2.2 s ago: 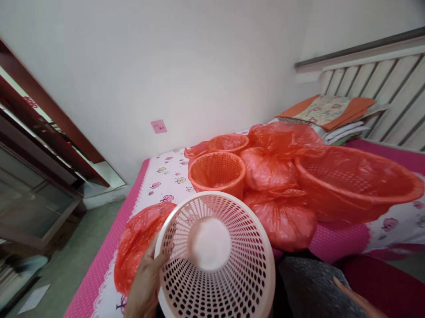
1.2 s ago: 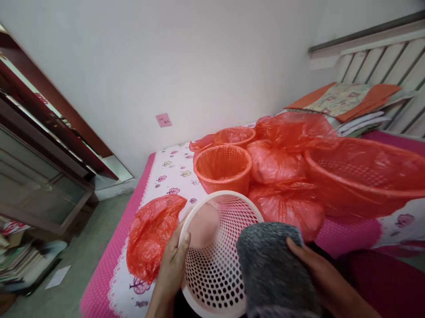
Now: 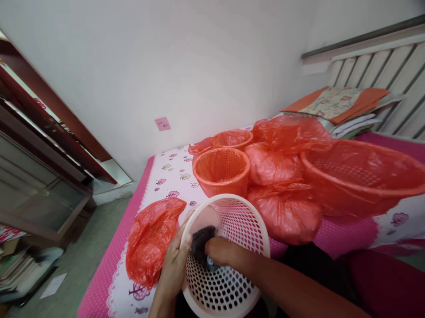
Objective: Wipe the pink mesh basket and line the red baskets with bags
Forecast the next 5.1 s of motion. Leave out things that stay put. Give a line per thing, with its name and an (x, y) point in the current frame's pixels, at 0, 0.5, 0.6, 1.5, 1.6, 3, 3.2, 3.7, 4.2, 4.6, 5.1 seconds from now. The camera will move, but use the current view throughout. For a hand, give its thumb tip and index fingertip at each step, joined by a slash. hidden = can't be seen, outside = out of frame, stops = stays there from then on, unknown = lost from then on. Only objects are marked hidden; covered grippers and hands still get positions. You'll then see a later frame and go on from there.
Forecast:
pink mesh basket: (224, 254) (227, 252) (227, 252) (208, 248) (207, 248) (206, 238) stops
gray knitted cloth: (203, 246) (217, 275) (217, 277) (247, 250) (249, 249) (228, 277) (235, 274) (227, 273) (224, 283) (232, 265) (222, 278)
left hand: (191, 231)/(193, 216) (194, 230)/(196, 215) (194, 230)/(197, 215) (180, 221)/(177, 210) (178, 220)/(175, 208) (207, 266)/(212, 241) (214, 267)/(218, 250) (211, 279)/(220, 260) (209, 274)/(220, 256) (222, 279)/(230, 258) (208, 270)/(190, 278)
right hand: (196, 257)/(198, 255) (232, 291)/(229, 292) (233, 300)/(225, 293) (255, 239)/(247, 233) (258, 237)/(249, 231) (251, 262)/(240, 255) (254, 240)/(247, 236) (258, 257)/(248, 242) (228, 289)/(219, 257) (236, 250)/(232, 223) (234, 245)/(214, 245)

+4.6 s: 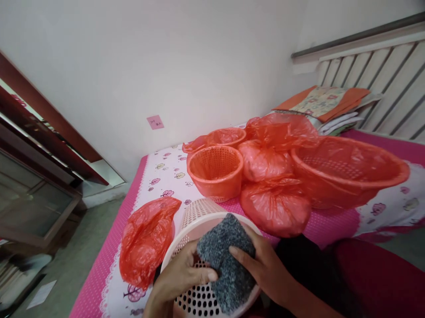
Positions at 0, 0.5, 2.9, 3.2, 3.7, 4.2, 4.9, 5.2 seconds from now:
pink mesh basket: (206, 247) (206, 247) (220, 261) (218, 254) (222, 254) (225, 259) (229, 261) (229, 262)
gray knitted cloth: (227, 261) (217, 274) (238, 273) (239, 269) (210, 224) (206, 238) (205, 241) (204, 243)
left hand: (217, 274)/(225, 254) (203, 267)/(185, 276) (179, 269)/(172, 256) (178, 242)/(176, 236) (180, 227)/(182, 217) (182, 233)/(185, 221) (187, 234)/(189, 222) (187, 235)/(188, 223)
right hand: (231, 245)/(227, 220) (228, 241)/(209, 242) (234, 258)/(228, 237) (235, 251)/(226, 233) (214, 221)/(204, 216) (206, 237)/(202, 230) unknown

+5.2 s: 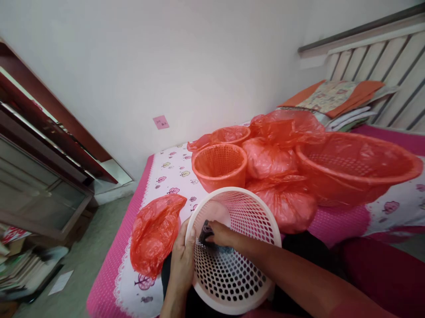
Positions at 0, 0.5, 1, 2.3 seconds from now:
gray knitted cloth: (209, 237) (208, 239) (209, 247) (223, 290)

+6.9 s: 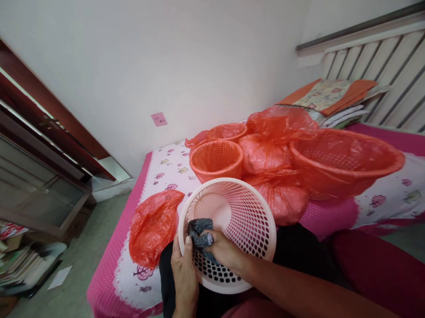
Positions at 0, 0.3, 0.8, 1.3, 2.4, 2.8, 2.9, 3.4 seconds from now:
pink mesh basket: (226, 236) (227, 235) (227, 236) (227, 236) (230, 240) (226, 240) (231, 245) (232, 240)
gray knitted cloth: (202, 238) (202, 239) (203, 252) hidden (222, 222) (226, 224) (225, 223) (222, 224)
left hand: (188, 233)/(184, 222) (188, 231)/(184, 220) (187, 234)/(186, 224) (191, 236)/(185, 225) (193, 241)/(184, 225) (200, 255)/(187, 234) (215, 280)/(202, 252) (219, 272)/(213, 258)
right hand: (202, 251)/(200, 247) (204, 256)/(202, 253) (209, 265)/(203, 272) unknown

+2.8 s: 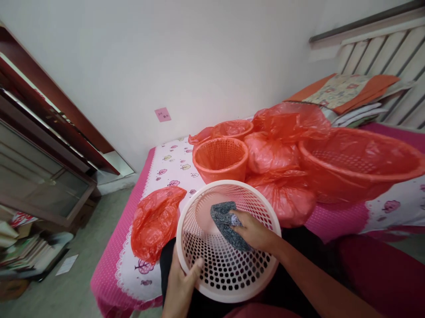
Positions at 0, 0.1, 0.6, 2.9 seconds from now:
left hand: (201, 254)/(188, 232) (215, 281)/(202, 251) (219, 272)/(213, 257) (227, 293)/(224, 261)
right hand: (232, 225)/(224, 213) (231, 225)/(222, 213) (231, 226)/(220, 222) unknown

